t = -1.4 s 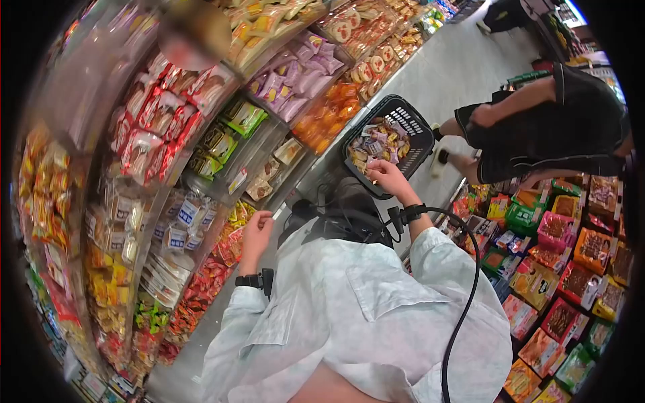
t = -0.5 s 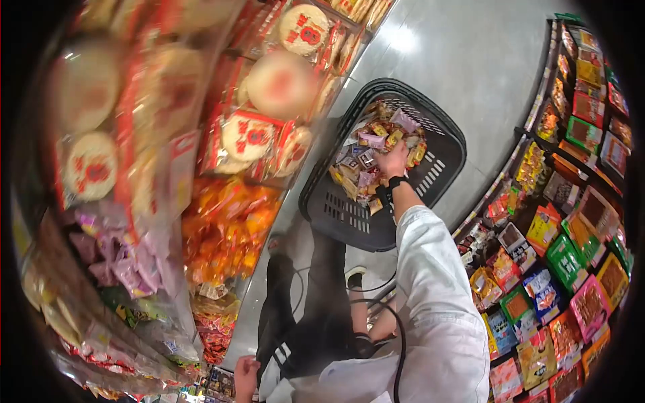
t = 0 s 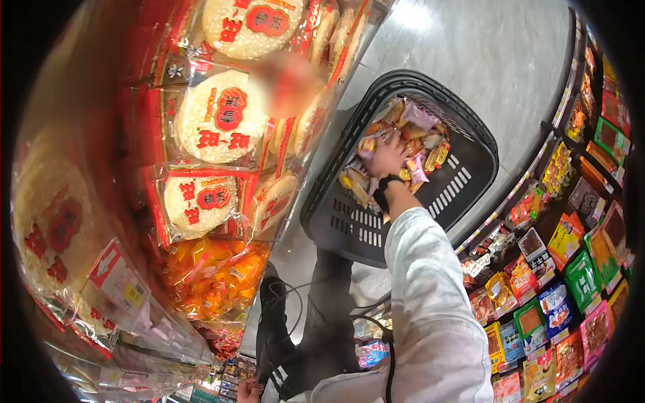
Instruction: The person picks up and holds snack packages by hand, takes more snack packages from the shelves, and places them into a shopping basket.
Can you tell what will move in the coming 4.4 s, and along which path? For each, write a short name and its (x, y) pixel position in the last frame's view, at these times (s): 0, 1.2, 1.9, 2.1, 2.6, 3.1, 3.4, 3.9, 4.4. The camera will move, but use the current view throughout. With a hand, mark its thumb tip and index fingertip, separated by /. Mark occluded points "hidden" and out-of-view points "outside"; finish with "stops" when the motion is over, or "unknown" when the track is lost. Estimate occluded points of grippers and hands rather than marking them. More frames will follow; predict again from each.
left hand: (256, 385)/(258, 384) outside outside outside outside outside outside outside outside
right hand: (367, 157)/(378, 139) outside outside outside outside outside outside outside outside

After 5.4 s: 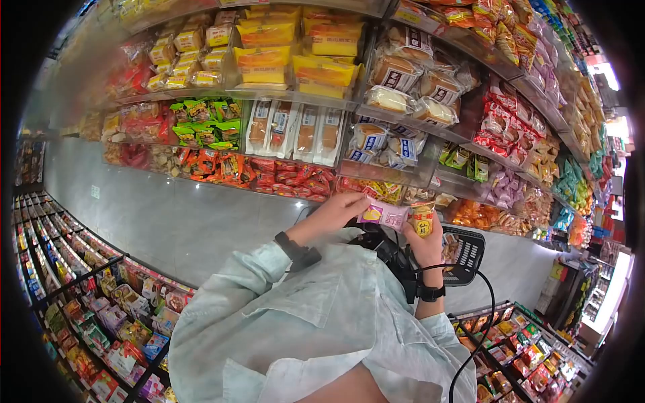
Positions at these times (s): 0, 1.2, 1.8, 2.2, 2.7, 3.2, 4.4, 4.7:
purple snack packet: (383, 214) (405, 235) (428, 233) (446, 231) (498, 215) (521, 208) hidden hidden
yellow rice cracker packet: (422, 220) (441, 238) (458, 248) (474, 247) (516, 230) (523, 226) (494, 238) (499, 237)
left hand: (368, 203)/(371, 206) (393, 236)/(391, 234) (422, 230)/(417, 231) (440, 224)/(434, 226) (499, 209)/(493, 213) (500, 212)/(496, 209) (491, 243)/(490, 227) (497, 243)/(495, 225)
right hand: (405, 225)/(413, 211) (434, 249)/(436, 234) (449, 253)/(454, 245) (466, 251)/(469, 245) (511, 231)/(514, 226) (520, 225)/(519, 223) (492, 251)/(503, 226) (505, 249)/(503, 232)

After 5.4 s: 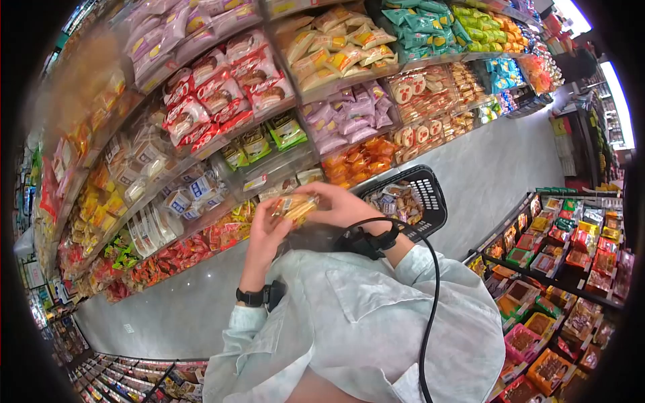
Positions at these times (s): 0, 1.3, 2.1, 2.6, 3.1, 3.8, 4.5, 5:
yellow rice cracker packet: (296, 209) (261, 232) (282, 203) (289, 221) (407, 158) (472, 85) (461, 74) hidden
left hand: (289, 220)/(280, 197) (243, 233)/(248, 226) (269, 210)/(273, 199) (277, 224)/(286, 206) (297, 200)/(303, 190) (325, 167)/(324, 167) (341, 159)/(337, 161) (335, 161)/(335, 161)
right hand: (310, 217)/(297, 192) (273, 239)/(275, 221) (294, 217)/(284, 193) (299, 231)/(298, 213) (418, 161)/(410, 160) (476, 85)/(477, 90) (452, 70)/(462, 70) (458, 79)/(459, 77)

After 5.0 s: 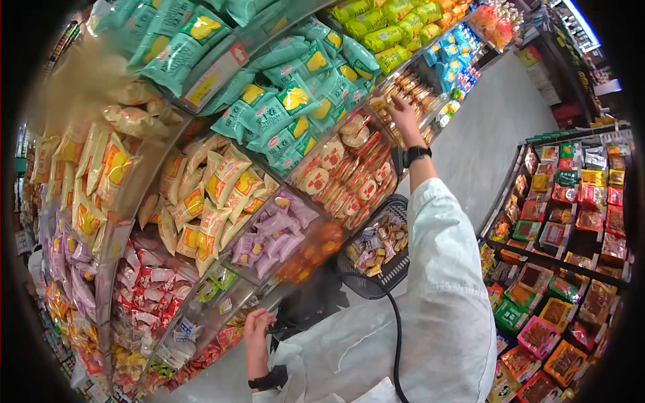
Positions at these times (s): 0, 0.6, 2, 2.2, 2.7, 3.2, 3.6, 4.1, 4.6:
left hand: (263, 316)/(265, 310) (246, 341)/(249, 334) (366, 401)/(366, 394) (362, 396)/(363, 390) (349, 346)/(349, 341) (333, 322)/(332, 321) (369, 318)/(359, 317) stops
right hand: (387, 106)/(390, 99) (345, 294)/(345, 291) outside (429, 401)/(431, 397) (432, 362)/(434, 357) (418, 291)/(416, 287) (393, 229)/(396, 230) (382, 216)/(391, 221) (379, 224)/(386, 214)

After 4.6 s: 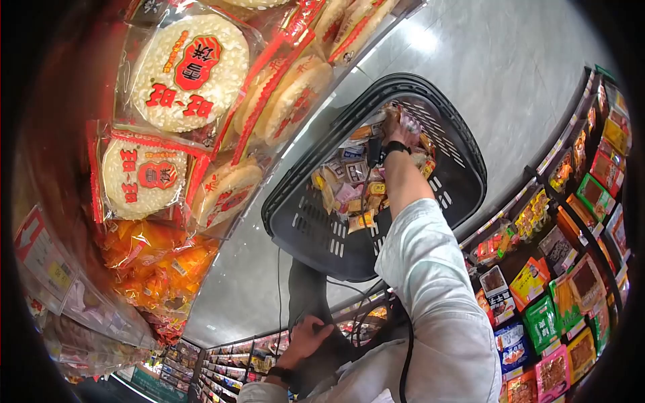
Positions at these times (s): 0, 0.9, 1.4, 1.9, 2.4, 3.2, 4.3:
bunch of yellow rice cracker packets: hidden (368, 156) (365, 170) (348, 276) outside outside hidden
left hand: (333, 329)/(320, 324) (335, 329)/(324, 326) (332, 329)/(323, 326) (322, 336)/(319, 325) outside outside unknown
right hand: (380, 133)/(394, 114) (358, 166)/(371, 143) (354, 181)/(369, 156) (358, 283)/(363, 243) outside outside unknown

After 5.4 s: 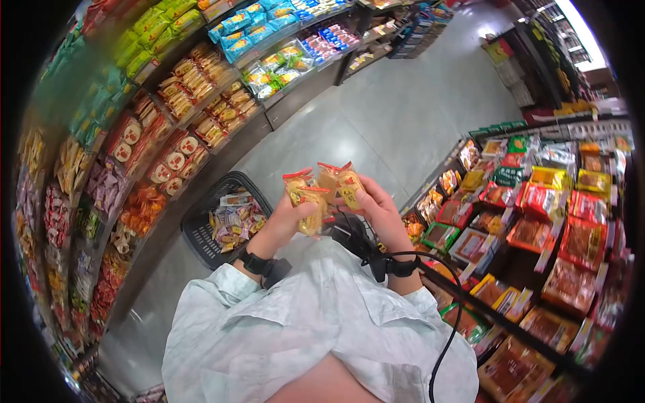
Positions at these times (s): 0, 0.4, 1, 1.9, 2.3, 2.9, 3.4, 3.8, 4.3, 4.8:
bunch of yellow rice cracker packets: (306, 201) (292, 162) (195, 165) (157, 167) (158, 156) (159, 160) (158, 166) (163, 177) (170, 182) (170, 181)
yellow rice cracker packet: (345, 185) (346, 111) (234, 85) (164, 87) (164, 92) (164, 93) hidden hidden hidden hidden
left hand: (315, 206)/(310, 171) (306, 164)/(278, 138) (196, 163)/(183, 154) (150, 165)/(152, 181) (150, 149)/(155, 169) (151, 154)/(156, 174) (151, 162)/(154, 181) (156, 176)/(159, 191) (164, 180)/(166, 188) (164, 179)/(165, 191)
right hand: (359, 191)/(347, 176) (356, 104)/(339, 105) (242, 90)/(232, 83) (169, 92)/(163, 84) (172, 94)/(164, 84) (171, 94)/(166, 86) (172, 89)/(159, 86) (177, 81)/(166, 68) (187, 67)/(187, 68) (178, 81)/(173, 80)

